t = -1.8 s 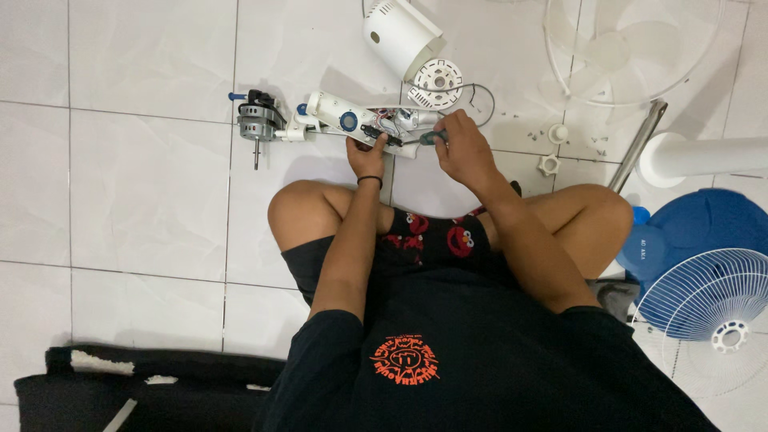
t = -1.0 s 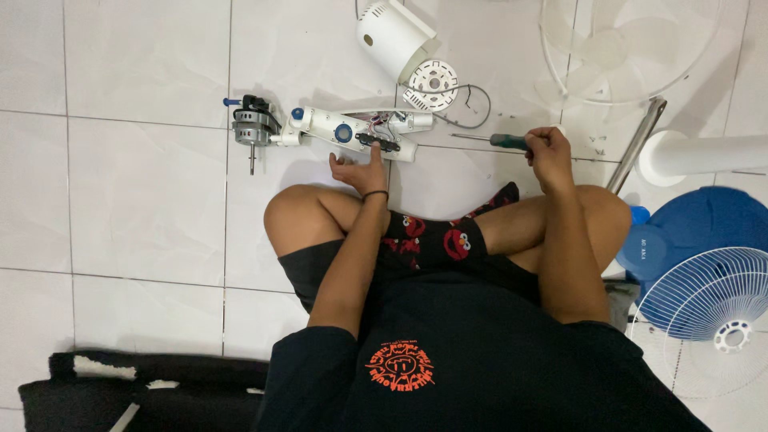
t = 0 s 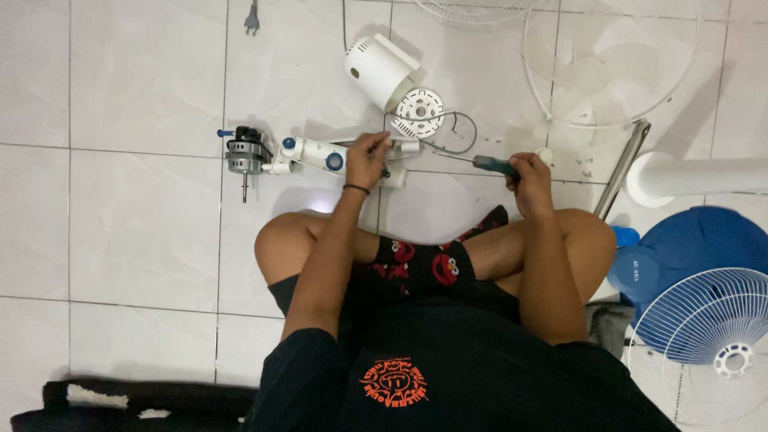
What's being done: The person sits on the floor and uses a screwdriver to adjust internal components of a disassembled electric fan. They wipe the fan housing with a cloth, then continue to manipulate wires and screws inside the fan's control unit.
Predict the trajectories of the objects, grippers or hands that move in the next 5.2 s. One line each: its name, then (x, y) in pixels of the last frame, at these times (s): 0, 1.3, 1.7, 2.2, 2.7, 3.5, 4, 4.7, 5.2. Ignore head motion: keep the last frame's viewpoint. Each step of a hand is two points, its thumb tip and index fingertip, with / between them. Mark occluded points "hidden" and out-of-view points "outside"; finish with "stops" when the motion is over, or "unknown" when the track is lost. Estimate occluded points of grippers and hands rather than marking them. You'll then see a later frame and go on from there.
green-handled screwdriver: (482, 162) (448, 183) (458, 186) stops
white control panel cover with blue trim: (344, 163) (344, 163) (339, 157) (337, 159) (335, 161) (329, 142) (409, 134) (463, 145) (418, 164)
black push-button switch block: (383, 173) (383, 173) (363, 163) (365, 164) (381, 146) (370, 163) stops
yellow and gray cloth: (610, 326) (610, 326) (610, 326) (610, 326) (610, 326) (610, 326) (613, 321) (658, 298) (438, 103)
left hand: (387, 142)/(387, 136) (356, 174)/(335, 178) (369, 168)/(358, 169) (366, 168)/(353, 168) (356, 169)/(343, 166) (344, 164)/(343, 158) (395, 154)/(392, 140) (409, 140)/(454, 148) (414, 166)/(409, 127)
right hand: (513, 160)/(511, 160) (462, 168)/(472, 164) (376, 174)/(375, 163) (375, 173)/(377, 158) (394, 152)/(395, 144) (426, 169)/(422, 157) (657, 301)/(666, 300) (695, 317)/(689, 319) (426, 156)/(431, 112)

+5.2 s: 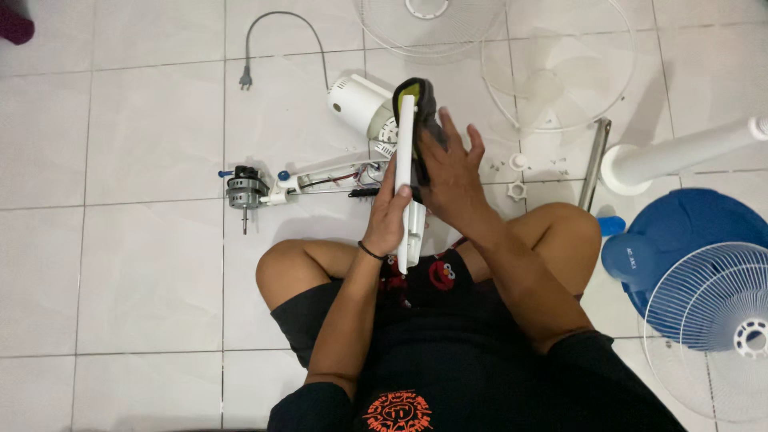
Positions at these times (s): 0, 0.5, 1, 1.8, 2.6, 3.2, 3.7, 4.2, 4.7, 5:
white control panel cover with blue trim: (408, 182) (408, 183) (386, 177) (359, 154) (373, 148) (348, 165) (310, 179) (329, 172) (388, 251) (323, 167)
yellow and gray cloth: (421, 126) (423, 140) (501, 141) (393, 191) (408, 200) (399, 194) (392, 220) (392, 206) (348, 175) (373, 222)
left hand: (406, 186)/(397, 152) (407, 188)/(399, 160) (367, 178)/(395, 161) (358, 174)/(354, 146) (372, 186)/(364, 147) (364, 163)/(372, 168) (305, 167)/(318, 154) (297, 189)/(328, 141) (328, 172)/(366, 162) (293, 176)/(343, 164)
right hand: (416, 176)/(416, 135) (413, 188)/(408, 143) (529, 163)/(519, 151) (389, 220)/(385, 214) (401, 190)/(396, 182) (400, 200)/(396, 185) (402, 228)/(390, 215) (389, 218)/(385, 193) (360, 164)/(336, 127) (363, 234)/(355, 202)

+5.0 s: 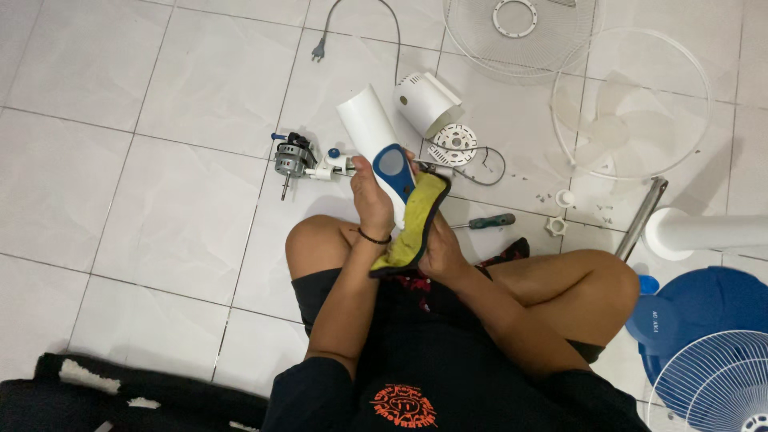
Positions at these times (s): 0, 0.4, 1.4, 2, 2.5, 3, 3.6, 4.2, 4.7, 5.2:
white control panel cover with blue trim: (384, 156) (397, 162) (395, 172) (409, 149) (378, 177) (392, 153) (397, 183) (401, 173) (409, 184) (420, 171)
yellow and gray cloth: (415, 222) (421, 175) (437, 217) (429, 202) (509, 227) (410, 207) (480, 210) (431, 231) (447, 251) (436, 237)
left hand: (353, 158)/(402, 158) (403, 172)/(418, 189) (384, 161)/(388, 142) (409, 164)/(417, 140) (325, 157)/(371, 128) (377, 169)/(403, 164) (361, 162)/(393, 159) (381, 160)/(404, 173) (376, 168)/(409, 166) (412, 171)/(420, 163)
right hand: (405, 232)/(406, 198) (408, 172)/(415, 128) (428, 226)/(425, 213) (421, 220)/(430, 196) (501, 223)/(495, 208) (415, 222)/(410, 191) (456, 211)/(454, 196) (428, 230)/(423, 227) (444, 243)/(436, 225) (438, 245)/(430, 231)

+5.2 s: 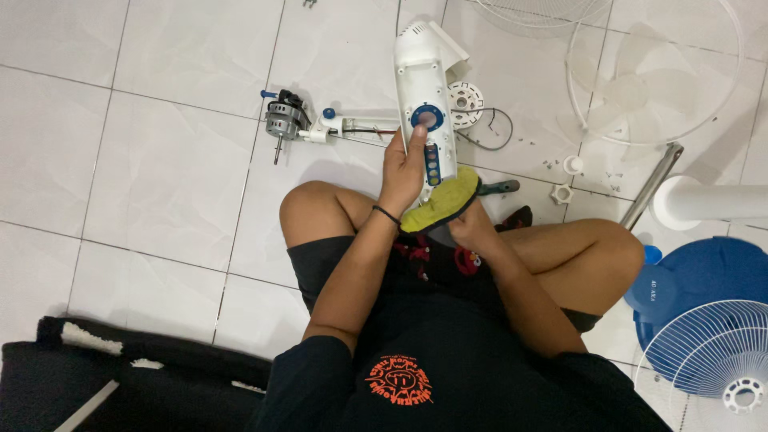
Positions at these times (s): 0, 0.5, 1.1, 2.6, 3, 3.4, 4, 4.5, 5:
white control panel cover with blue trim: (428, 130) (443, 150) (472, 172) (282, 127) (316, 146) (305, 143) (303, 162) stops
yellow and gray cloth: (442, 202) (477, 152) (463, 157) (454, 185) (454, 186) (446, 194) stops
fan motor with white neck housing: (329, 124) (329, 124) (329, 124) (329, 124) (329, 124) (329, 124) (329, 124) (275, 90) (277, 91)
left hand: (419, 129)/(428, 120) (433, 149)/(433, 137) (455, 196)/(455, 180) (297, 128)/(284, 118) (320, 154)/(308, 151) (317, 153)/(278, 139) (288, 120)/(266, 118) (293, 110)/(278, 118) (293, 104)/(294, 114)
right hand: (443, 209)/(435, 195) (468, 172)/(465, 155) (470, 172)/(483, 151) (461, 198)/(463, 187) (462, 154)/(464, 151) (418, 126)/(419, 94) (418, 133)/(420, 107) (408, 140)/(406, 94) (416, 141)/(405, 95)

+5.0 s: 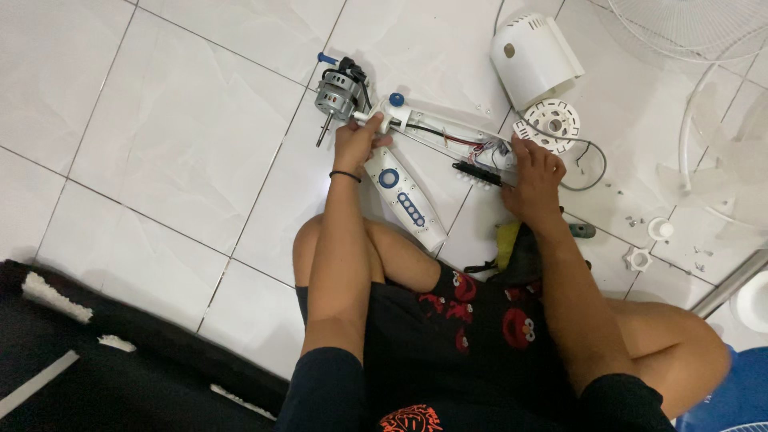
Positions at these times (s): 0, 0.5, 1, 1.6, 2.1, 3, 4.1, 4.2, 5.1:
black push-button switch block: (478, 174) (472, 191) (473, 196) (456, 206) (475, 211) (474, 213) (465, 217) (467, 217) (480, 196)
fan motor with white neck housing: (394, 115) (397, 122) (397, 115) (393, 127) (416, 127) (415, 129) (418, 132) (417, 133) (445, 131)
left hand: (380, 118)/(375, 127) (372, 109)/(374, 120) (364, 93)/(378, 111) (374, 98)/(386, 108) (369, 97)/(403, 111) (374, 99)/(404, 110) (381, 103)/(406, 114) (381, 102)/(406, 114) (425, 134)/(434, 105)
right hand: (510, 190)/(516, 141) (509, 199)/(515, 160) (517, 209)/(523, 165) (501, 191)/(493, 142) (404, 114)/(394, 112) (406, 109)/(405, 110) (408, 118)/(431, 129) (411, 113)/(433, 126) (443, 140)/(442, 117)

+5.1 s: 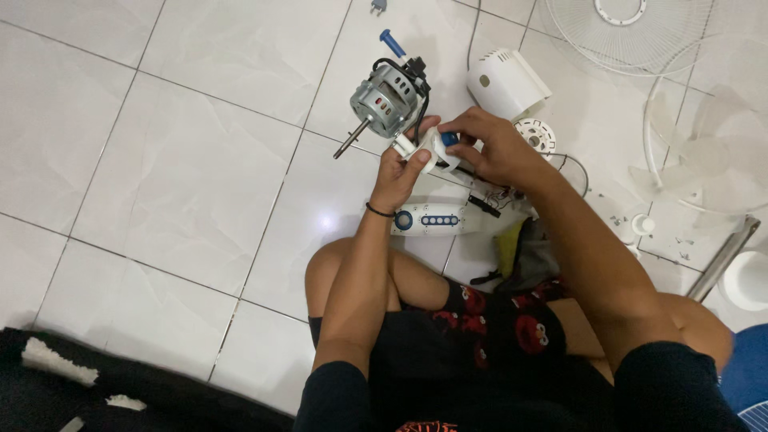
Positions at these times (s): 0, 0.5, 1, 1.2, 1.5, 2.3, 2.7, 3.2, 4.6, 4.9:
white control panel cover with blue trim: (425, 221) (425, 221) (425, 221) (425, 221) (425, 221) (425, 221) (425, 221) (425, 221) (408, 212) (409, 210)
black push-button switch block: (484, 206) (491, 215) (490, 221) (486, 220) (481, 210) (483, 189) (480, 187) (478, 184) (466, 191) (464, 200)
fan motor with white neck housing: (437, 150) (429, 146) (430, 146) (432, 147) (426, 144) (396, 140) (394, 144) (393, 144) (382, 152) (382, 152)
left hand: (428, 151)/(433, 124) (410, 144)/(419, 116) (408, 143)/(418, 116) (411, 145)/(419, 117) (405, 139)/(410, 114) (373, 122)/(380, 117) (370, 125)/(383, 125) (368, 129)/(385, 144) (431, 216)/(425, 211) (433, 216)/(427, 214)
right hand: (447, 155)/(443, 134) (434, 147)/(443, 131) (426, 139)/(435, 132) (426, 135)/(444, 145) (467, 129)/(472, 135) (544, 199)/(554, 180) (531, 198)/(543, 178) (527, 194)/(541, 175) (479, 209)/(483, 189) (488, 202)/(484, 198)

